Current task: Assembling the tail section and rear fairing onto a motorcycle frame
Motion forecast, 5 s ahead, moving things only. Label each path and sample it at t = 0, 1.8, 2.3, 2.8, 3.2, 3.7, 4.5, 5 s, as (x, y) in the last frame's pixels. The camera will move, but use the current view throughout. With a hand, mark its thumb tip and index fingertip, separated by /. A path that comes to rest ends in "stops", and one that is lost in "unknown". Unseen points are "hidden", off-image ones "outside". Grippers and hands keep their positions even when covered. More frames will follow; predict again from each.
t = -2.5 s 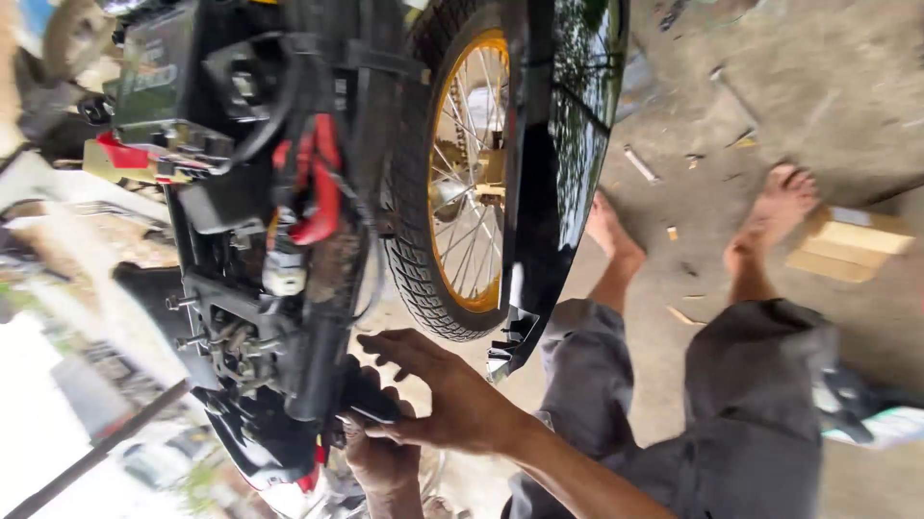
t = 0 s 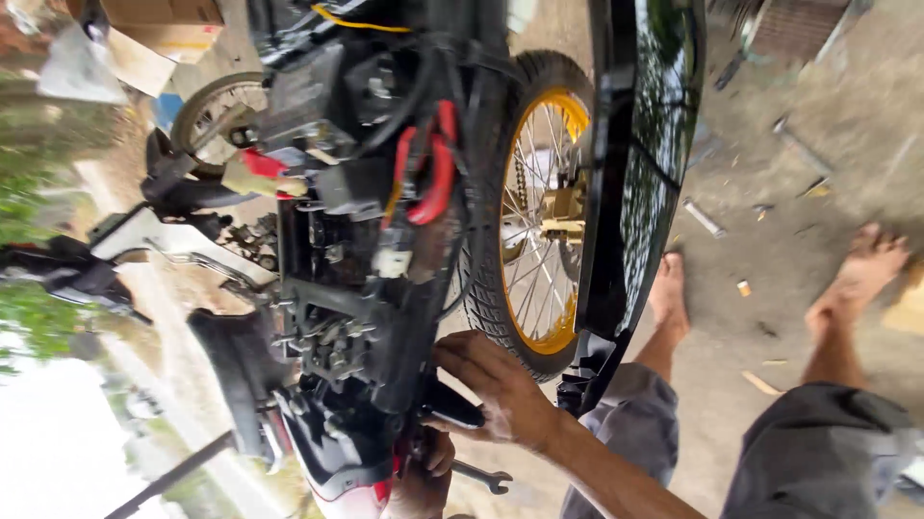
glossy black side fairing panel: (642, 173) (644, 147) (640, 114) (567, 317) (450, 350) outside (373, 463) (404, 478)
right hand: (421, 418)/(427, 355) (703, 148)/(659, 172) (696, 107)/(634, 132) (687, 62)/(611, 109) (613, 50)/(563, 109) (499, 418)/(439, 461) (451, 369)/(370, 405) (477, 396)/(397, 424)

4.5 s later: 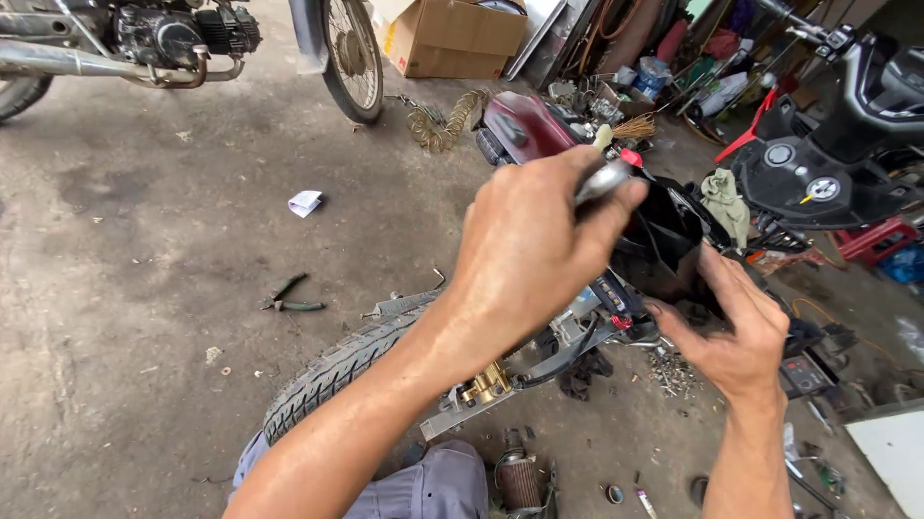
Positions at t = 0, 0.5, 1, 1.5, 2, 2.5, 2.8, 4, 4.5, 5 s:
glossy black side fairing panel: (667, 242) (667, 268) (664, 272) (666, 251) (673, 264) (680, 272) (675, 265) (666, 276) (681, 278) (777, 274)
silver combination wrench: (603, 180) (609, 225) (617, 229) (542, 330) (568, 345) (568, 327) (568, 326) (459, 115) hidden hidden
left hand: (642, 190)/(616, 208) (606, 240)/(583, 236) (610, 248)/(575, 225) (601, 334)/(583, 308) (629, 306)/(634, 311) (631, 309)/(641, 310) (633, 317)/(635, 329) (531, 125)/(551, 91) unknown
right hand: (654, 304)/(708, 251) (671, 329)/(707, 270) (677, 322)/(699, 247) (666, 327)/(673, 218) (647, 334)/(639, 210) (647, 330)/(663, 254) (647, 335)/(650, 245) (657, 330)/(661, 297) (669, 332)/(712, 265) (646, 334)/(695, 268)

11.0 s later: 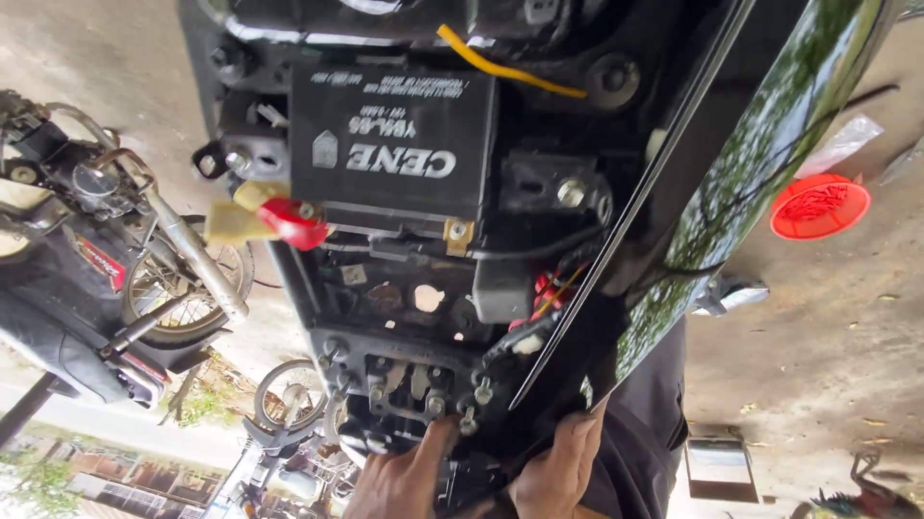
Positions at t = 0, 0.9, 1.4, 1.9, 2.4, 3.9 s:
glossy black side fairing panel: (693, 216) (615, 315) (629, 290) (631, 323) (661, 327) (515, 419)
left hand: (500, 502)/(459, 426) (339, 409)/(297, 328) (332, 408)/(292, 332) (337, 419)/(299, 332) outside (532, 400)/(466, 395)
right hand: (575, 506)/(615, 474) (536, 429)/(566, 353) (536, 417)/(575, 350) (530, 455)/(572, 357) (571, 461)/(587, 345) (577, 409)/(483, 455)

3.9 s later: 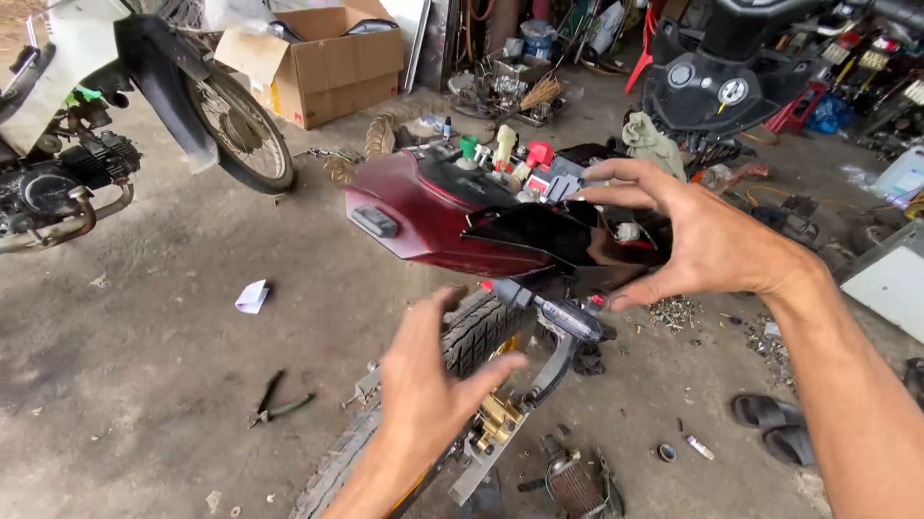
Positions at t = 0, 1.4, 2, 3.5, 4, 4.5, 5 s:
glossy black side fairing panel: (577, 242) (582, 249) (639, 242) (579, 252) (565, 257) stops
left hand: (520, 360)/(456, 289) (537, 296)/(554, 296) (537, 293)/(553, 289) (530, 302)/(532, 312) (524, 312)/(522, 330) (528, 302)/(522, 317) (510, 328)/(514, 361)
right hand: (619, 311)/(590, 175) (601, 325)/(547, 213) (624, 304)/(576, 194) (606, 323)/(541, 225) (601, 329)/(550, 235) (604, 325)/(561, 216) (601, 322)/(550, 229)

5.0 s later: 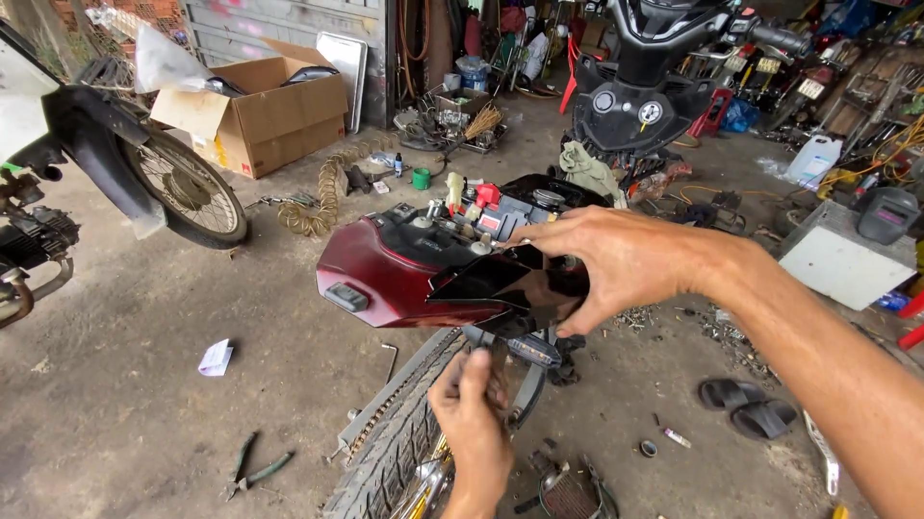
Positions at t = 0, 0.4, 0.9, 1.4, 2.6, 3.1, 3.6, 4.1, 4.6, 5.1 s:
glossy black side fairing panel: (520, 288) (524, 278) (517, 276) (516, 280) (512, 295) (520, 297) (513, 294) (521, 288) (550, 280) (546, 288)
left hand: (481, 356)/(490, 387) (477, 336)/(497, 341) (479, 332)/(498, 323) (482, 336)/(488, 343) (487, 342)/(498, 356) (487, 341)/(497, 366) (485, 350)/(482, 329) (499, 341)/(495, 335) (450, 376)/(419, 338) (533, 339)/(394, 313)
right hand: (560, 340)/(503, 262) (555, 336)/(500, 264) (560, 338)/(520, 270) (560, 336)/(514, 270) (552, 347)/(557, 293) (559, 342)/(527, 287) (560, 341)/(486, 243) (556, 343)/(474, 238) (562, 349)/(483, 231) (555, 352)/(485, 247)

